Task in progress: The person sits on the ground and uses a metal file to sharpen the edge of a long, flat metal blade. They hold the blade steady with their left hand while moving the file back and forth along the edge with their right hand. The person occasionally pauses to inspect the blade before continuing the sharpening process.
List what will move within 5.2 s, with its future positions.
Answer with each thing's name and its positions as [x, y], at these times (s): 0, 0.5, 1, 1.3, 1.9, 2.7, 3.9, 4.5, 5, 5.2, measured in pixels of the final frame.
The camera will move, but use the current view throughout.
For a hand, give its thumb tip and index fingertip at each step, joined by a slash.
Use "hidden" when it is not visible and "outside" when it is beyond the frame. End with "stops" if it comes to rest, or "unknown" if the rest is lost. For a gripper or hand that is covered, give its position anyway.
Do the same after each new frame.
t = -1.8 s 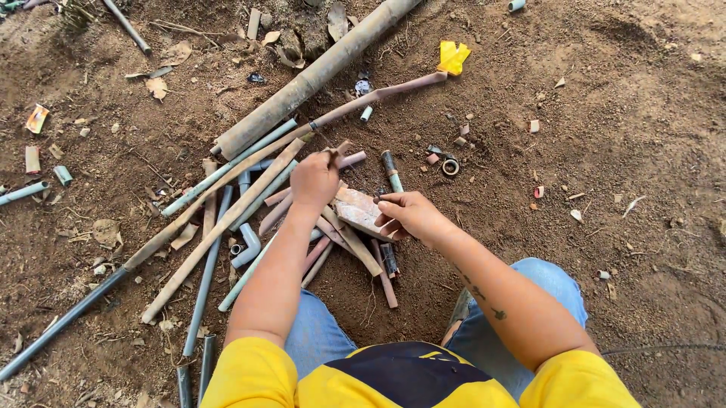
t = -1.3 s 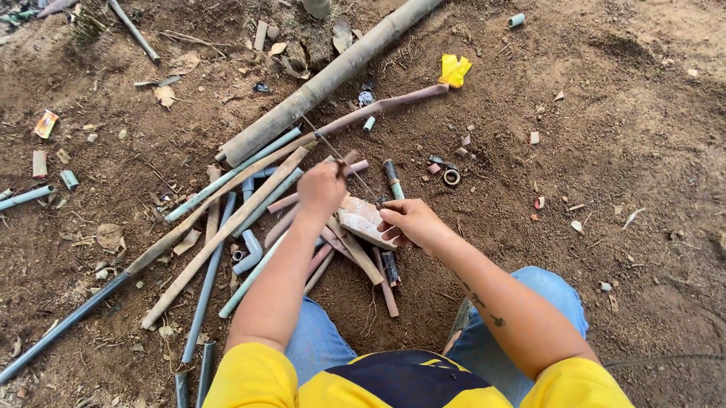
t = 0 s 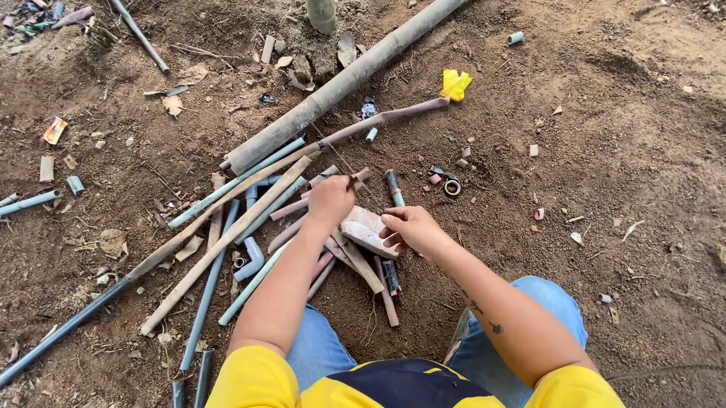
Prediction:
long thin metal blade: [353, 177] [346, 178] [348, 202] [334, 188] [333, 190] [334, 189] [336, 191] stops
short pinkish-brown pipe: [319, 211] [317, 211] [311, 224] [307, 217] [307, 221] [311, 221] [315, 223] [322, 232] [322, 233] [316, 230]
left hand: [360, 182]/[352, 193] [346, 185]/[343, 191] [335, 198]/[330, 203] [330, 194]/[323, 201] [338, 200]/[322, 203] [336, 202]/[322, 202] [341, 207]/[329, 210] [353, 217]/[343, 220] [353, 207]/[349, 214] [341, 213]/[333, 215]
right hand: [383, 215]/[385, 210] [382, 222]/[384, 214] [381, 225]/[372, 212] [386, 231]/[372, 205] [388, 237]/[370, 207] [394, 244]/[373, 214] [400, 247]/[374, 215] [396, 248]/[373, 214] stops

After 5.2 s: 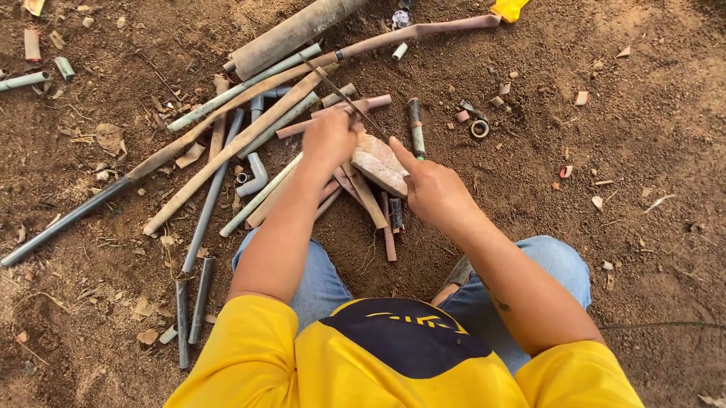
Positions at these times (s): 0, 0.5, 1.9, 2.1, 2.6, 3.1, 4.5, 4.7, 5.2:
short pinkish-brown pipe: [326, 147] [331, 154] [329, 149] [322, 142] [324, 149] [328, 152] [317, 149] [302, 141] [305, 150]
left hand: [355, 131]/[346, 132] [363, 141]/[359, 141] [368, 125]/[359, 132] [358, 126]/[346, 128] [369, 118]/[365, 122] [372, 139]/[355, 143] [345, 136]/[342, 136] [337, 125]/[328, 127] [342, 128]/[339, 131]

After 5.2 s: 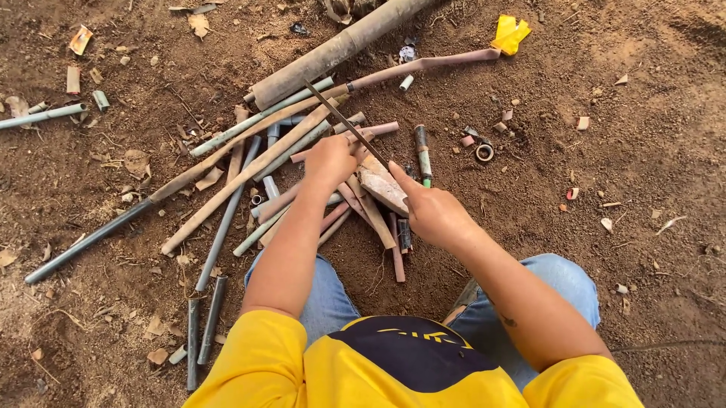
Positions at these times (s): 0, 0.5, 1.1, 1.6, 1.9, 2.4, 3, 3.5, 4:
long thin metal blade: [354, 130] [360, 132] [365, 129] [377, 135] [375, 129] [378, 121] [389, 116] [380, 121] [375, 122]
short pinkish-brown pipe: [318, 177] [322, 180] [333, 180] [343, 185] [340, 186] [345, 183] [352, 183] [354, 181] [328, 173]
left hand: [352, 157]/[349, 160] [357, 159]/[355, 162] [376, 167]/[364, 166] [394, 175]/[376, 174] [390, 171]/[376, 173] [381, 166]/[378, 155] [397, 162]/[391, 162] [395, 162]/[387, 162] [372, 145]/[368, 144]
right hand: [410, 201]/[393, 164] [414, 199]/[399, 162] [416, 200]/[402, 163] [418, 199]/[408, 164] [418, 198]/[410, 161] [412, 201]/[412, 157] [421, 194]/[417, 149] [417, 196]/[408, 157] [421, 195]/[408, 156]

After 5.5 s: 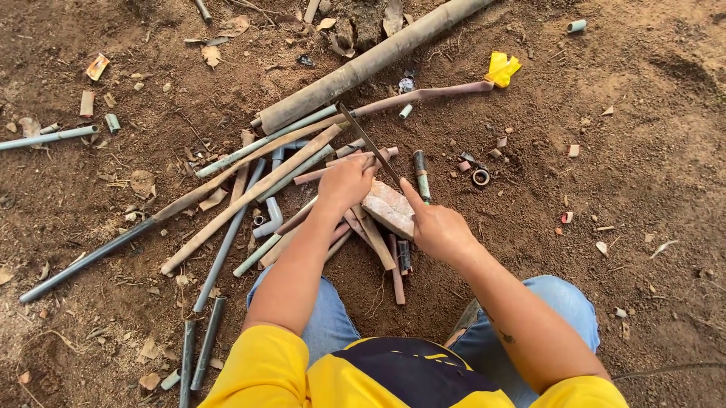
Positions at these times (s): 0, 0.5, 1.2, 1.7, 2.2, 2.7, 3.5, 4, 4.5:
left hand: [373, 170]/[368, 166] [378, 166]/[375, 169] [379, 176]/[376, 175] [376, 176]/[371, 178] [373, 171]/[369, 170] [380, 178]/[376, 181] [379, 173]/[375, 171] [380, 174]/[375, 175] [372, 167]/[369, 166]

